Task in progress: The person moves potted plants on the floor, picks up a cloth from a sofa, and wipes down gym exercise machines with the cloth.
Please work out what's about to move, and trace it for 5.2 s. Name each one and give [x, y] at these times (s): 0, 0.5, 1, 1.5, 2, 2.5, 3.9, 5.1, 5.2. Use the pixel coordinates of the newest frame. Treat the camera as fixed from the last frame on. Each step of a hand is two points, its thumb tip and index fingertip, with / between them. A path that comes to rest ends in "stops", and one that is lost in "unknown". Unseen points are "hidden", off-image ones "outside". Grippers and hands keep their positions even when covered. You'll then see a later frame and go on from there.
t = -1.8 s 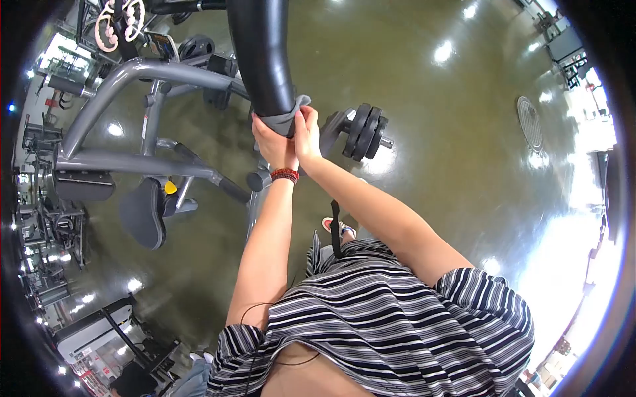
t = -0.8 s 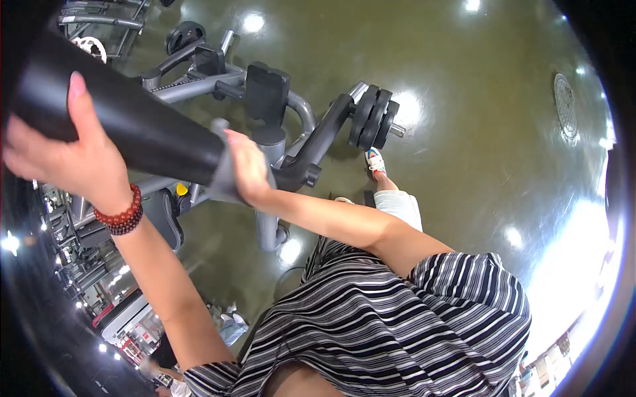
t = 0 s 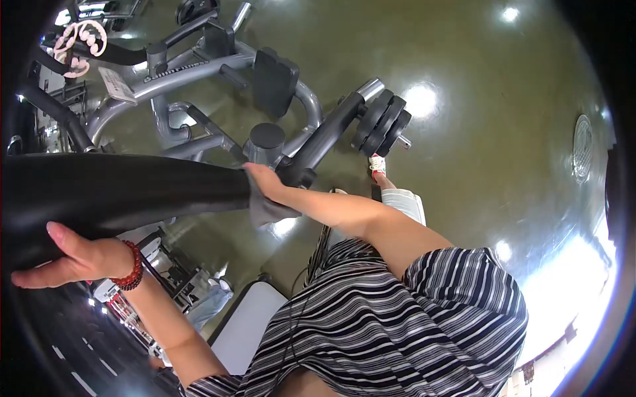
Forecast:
gray cleaning cloth: [262, 204] [250, 192] [267, 135] [288, 159] [297, 164] [317, 138] [310, 194] [115, 294] [90, 305]
right hand: [248, 166]/[244, 166] [238, 160]/[236, 166] [250, 145]/[248, 130] [288, 140]/[288, 149] [279, 180]/[275, 172] [297, 152]/[297, 144] [309, 167]/[311, 176] [153, 335]/[127, 310] [137, 332]/[111, 316]

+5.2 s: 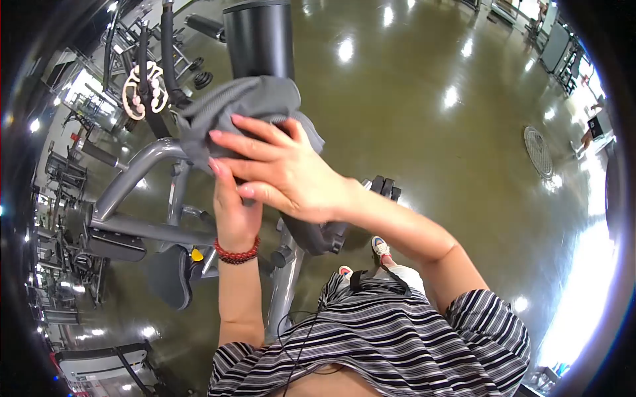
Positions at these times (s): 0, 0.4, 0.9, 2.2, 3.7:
gray cleaning cloth: [248, 114] [170, 55] [222, 40] [226, 13] [293, 53]
left hand: [210, 168]/[239, 134] [123, 52]/[126, 29] [218, 8]/[214, 13] [219, 10]/[222, 15] [306, 72]/[307, 49]
right hand: [246, 196]/[224, 165] [247, 103]/[233, 68] [251, 100]/[236, 71] [255, 104]/[240, 78] [281, 148]/[270, 140]

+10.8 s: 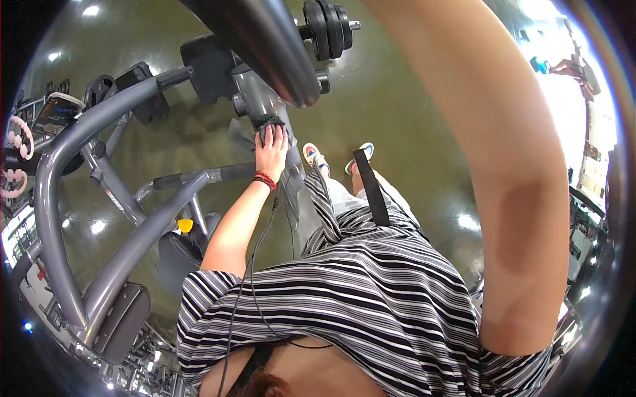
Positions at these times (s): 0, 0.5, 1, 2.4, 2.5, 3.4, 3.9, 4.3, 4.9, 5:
gray cleaning cloth: hidden hidden [273, 162] [285, 166] [292, 168] [282, 167] [259, 240] [299, 293] [295, 310] [289, 318]

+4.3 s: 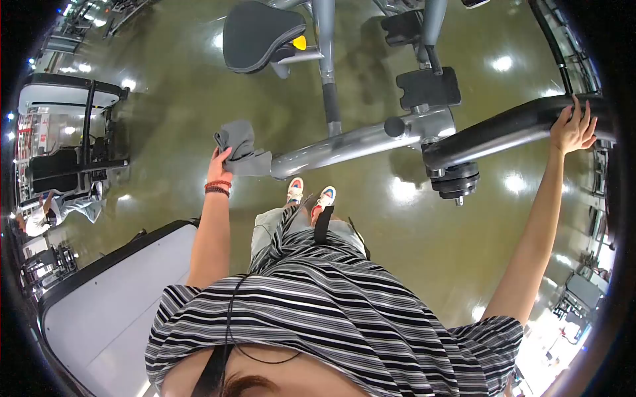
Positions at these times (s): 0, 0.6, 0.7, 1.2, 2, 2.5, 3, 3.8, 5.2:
gray cleaning cloth: [241, 148] [211, 146] [202, 138] [168, 95] [212, 36] [255, 18] [273, 20] [268, 14] [262, 43]
left hand: [229, 147]/[226, 140] [197, 150]/[198, 145] [188, 142]/[189, 134] [154, 103]/[161, 87] [193, 39]/[206, 22] [237, 35]/[248, 20] [254, 33]/[273, 23] [261, 17]/[278, 8] [238, 54]/[257, 49]
right hand: [570, 104]/[575, 92] [541, 106]/[552, 97] [491, 118]/[504, 110] [185, 98]/[194, 95] [227, 34]/[238, 27] [233, 49]/[249, 30] [243, 41]/[264, 33] [255, 25]/[275, 18] [232, 62]/[252, 61]

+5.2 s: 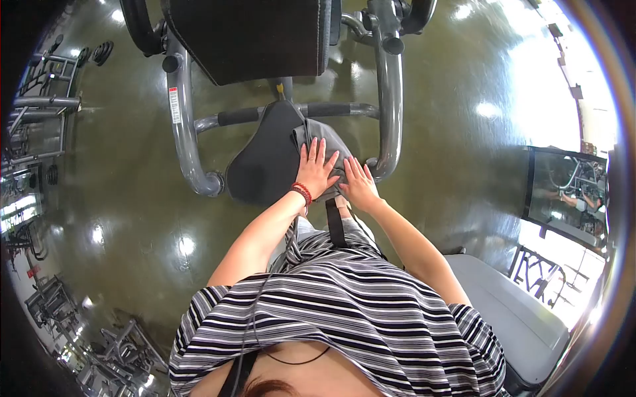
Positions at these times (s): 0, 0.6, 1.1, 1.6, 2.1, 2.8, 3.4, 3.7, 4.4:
gray cleaning cloth: [323, 149] [312, 139] [283, 131] [256, 158] [294, 151] [310, 151] [312, 156] [334, 159] [380, 68]
left hand: [338, 177]/[338, 152] [329, 154]/[328, 131] [288, 138]/[281, 115] [262, 177]/[244, 157] [296, 180]/[296, 157] [291, 168]/[295, 157] [270, 259]/[274, 262] [284, 223]/[292, 216] outside
right hand: [343, 186]/[349, 160] [324, 168]/[333, 140] [290, 152]/[289, 126] [268, 188]/[258, 164] [311, 188]/[304, 163] [312, 180]/[308, 155] [334, 171]/[325, 159] [351, 165]/[346, 151] [396, 78]/[386, 65]

